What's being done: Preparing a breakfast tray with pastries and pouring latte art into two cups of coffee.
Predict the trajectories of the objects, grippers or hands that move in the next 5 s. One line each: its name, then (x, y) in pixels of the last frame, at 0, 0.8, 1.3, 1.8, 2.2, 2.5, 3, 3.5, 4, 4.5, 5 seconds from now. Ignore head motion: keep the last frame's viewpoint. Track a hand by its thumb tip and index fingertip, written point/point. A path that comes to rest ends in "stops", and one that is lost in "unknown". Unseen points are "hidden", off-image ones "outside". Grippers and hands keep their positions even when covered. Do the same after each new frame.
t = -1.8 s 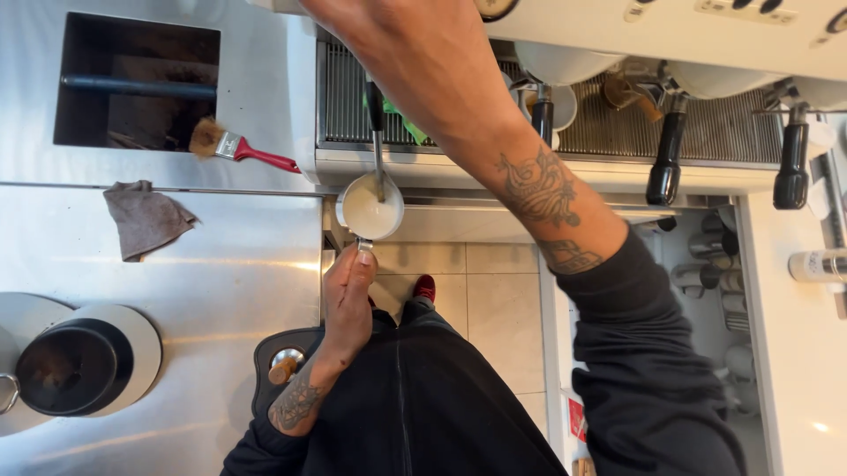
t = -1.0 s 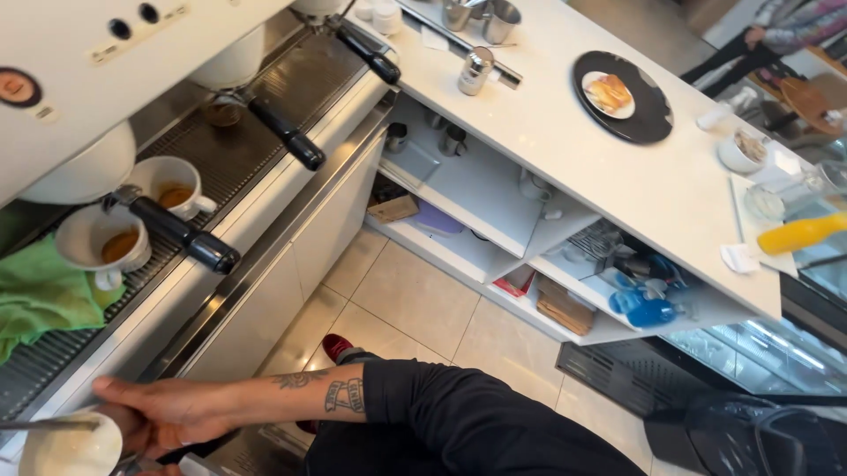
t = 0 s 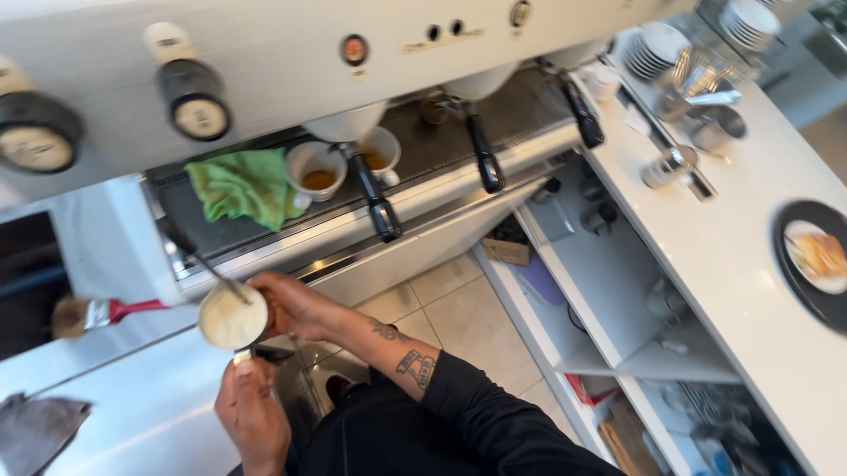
steel milk pitcher: (233, 316) (245, 329) (244, 330) (244, 328) (246, 330) stops
right hand: (251, 276)/(232, 301) (253, 285)/(245, 312) (254, 287)/(249, 315) (256, 288)/(248, 313) (256, 287)/(252, 315) (256, 288)/(249, 313) (256, 287)/(253, 314) (260, 293)/(249, 306) stops

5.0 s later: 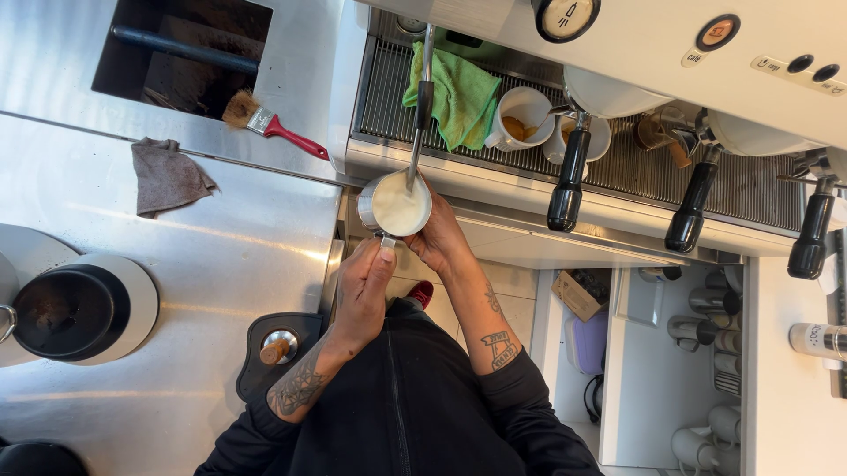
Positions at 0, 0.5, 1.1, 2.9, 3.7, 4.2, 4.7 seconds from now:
steel milk pitcher: (397, 204) (397, 204) (397, 203) (397, 201) (399, 214) (378, 249) (298, 268)
green cloth: (455, 97) (455, 97) (455, 97) (455, 97) (427, 87) (416, 174) (411, 243)
left hand: (387, 250)/(385, 269) (386, 249)/(386, 270) (387, 250)/(386, 268) (385, 246)/(385, 264) (383, 254)/(384, 272) (360, 280)/(358, 304) (282, 309)/(290, 334)
right hand: (416, 179)/(397, 177) (416, 178)/(397, 176) (416, 178)/(397, 177) outside/(415, 21) (430, 99)/(440, 86) (420, 178)/(418, 162) (425, 206)/(405, 215)

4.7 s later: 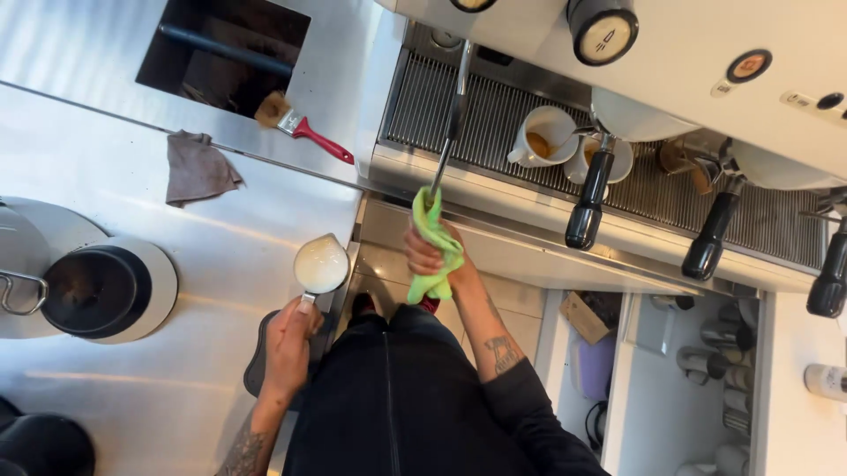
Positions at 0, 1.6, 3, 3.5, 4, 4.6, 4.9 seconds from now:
steel milk pitcher: (322, 264) (648, 352) hidden hidden (654, 396) (700, 397) (701, 381)
left hand: (303, 303)/(309, 327) (618, 354)/(595, 362) unknown
right hand: (449, 213)/(428, 221) outside outside outside outside (846, 452)/outside (820, 424)/(825, 423)

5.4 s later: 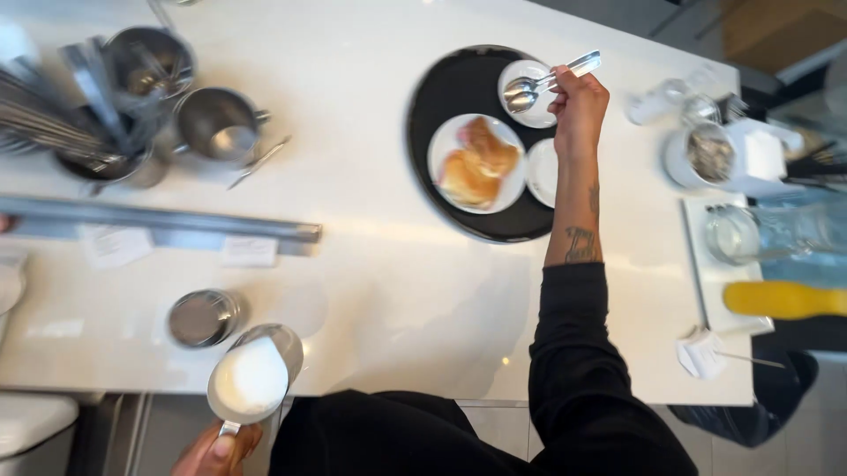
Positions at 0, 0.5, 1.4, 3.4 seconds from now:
steel milk pitcher: (254, 376) (279, 393) (303, 384) (298, 366)
metal teaspoon: (545, 82) (557, 112) (578, 121) (578, 121)
metal teaspoon: (545, 82) (556, 112) (583, 164) (583, 164)
metal teaspoon: (545, 82) (553, 111) (365, 89) hidden
left hand: (218, 429)/(238, 440) (256, 447)/(267, 459) (267, 441)/(293, 437) (271, 410)/(292, 418)
right hand: (559, 68)/(551, 72) (563, 104)/(562, 106) (384, 68)/(393, 68) (652, 123)/(646, 128)

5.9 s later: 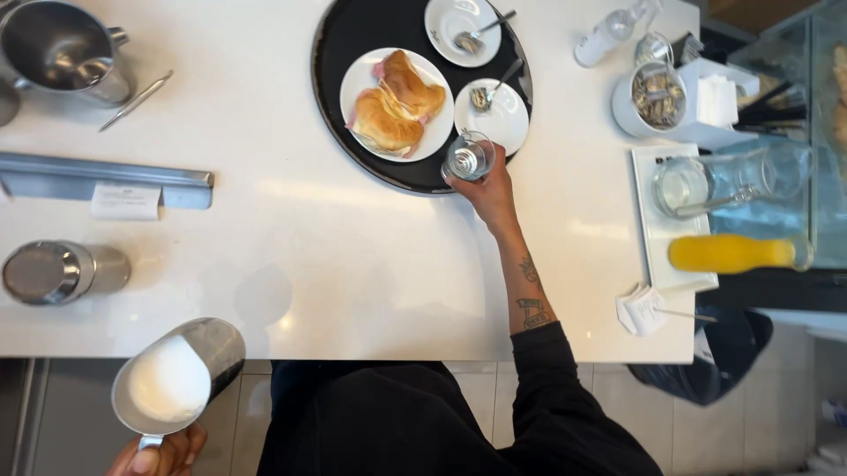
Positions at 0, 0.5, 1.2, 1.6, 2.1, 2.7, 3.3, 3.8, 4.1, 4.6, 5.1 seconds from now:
steel milk pitcher: (175, 378) (197, 391) outside outside outside (231, 415) (288, 363) (302, 366) (302, 372) stops
small drinking glass: (467, 160) (471, 203) stops
small drinking glass: (471, 153) outside hidden hidden hidden hidden (415, 53) stops
glass water jug: (721, 181) (721, 181) (721, 181) (721, 181) (721, 181) (721, 181) (681, 177) (628, 89) (515, 65) (502, 64) (509, 64)
left hand: (162, 449)/(184, 466) (176, 461)/(210, 454) outside outside outside (202, 473)/(224, 475) (267, 409)/(284, 411) (279, 423)/(296, 428) (278, 429)/(300, 417) (276, 428)/(289, 443) (272, 431)/(288, 441)
right hand: (446, 181)/(475, 145) (459, 24)/outside (36, 182)/outside outside unknown

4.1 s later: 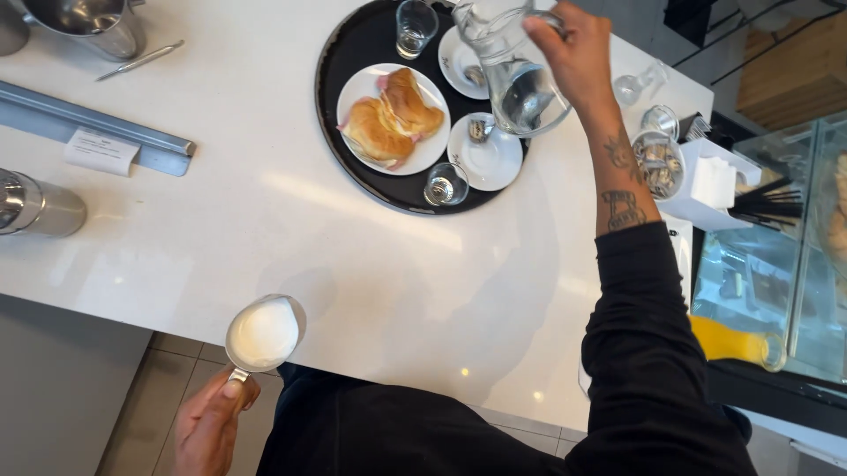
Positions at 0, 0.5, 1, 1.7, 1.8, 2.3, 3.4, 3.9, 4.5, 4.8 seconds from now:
steel milk pitcher: (265, 333) (262, 334) (258, 333) (256, 334) (256, 334) (253, 336) (270, 343) (265, 351) stops
glass water jug: (513, 69) (501, 69) (509, 71) (508, 69) (507, 68) (503, 68) (525, 178) (530, 194) stops
left hand: (227, 384)/(253, 379) (226, 383)/(237, 404) (220, 384)/(236, 401) (219, 386)/(239, 398) (219, 386)/(239, 397) (216, 387)/(242, 392) (228, 398)/(244, 417) (225, 410)/(241, 428) stops
right hand: (531, 17)/(553, 39) (481, 21)/(509, 27) (483, 22)/(506, 24) (478, 22)/(501, 23) (477, 22)/(502, 27) (479, 18)/(513, 29) (524, 151)/(542, 160) (501, 170)/(532, 177) stops

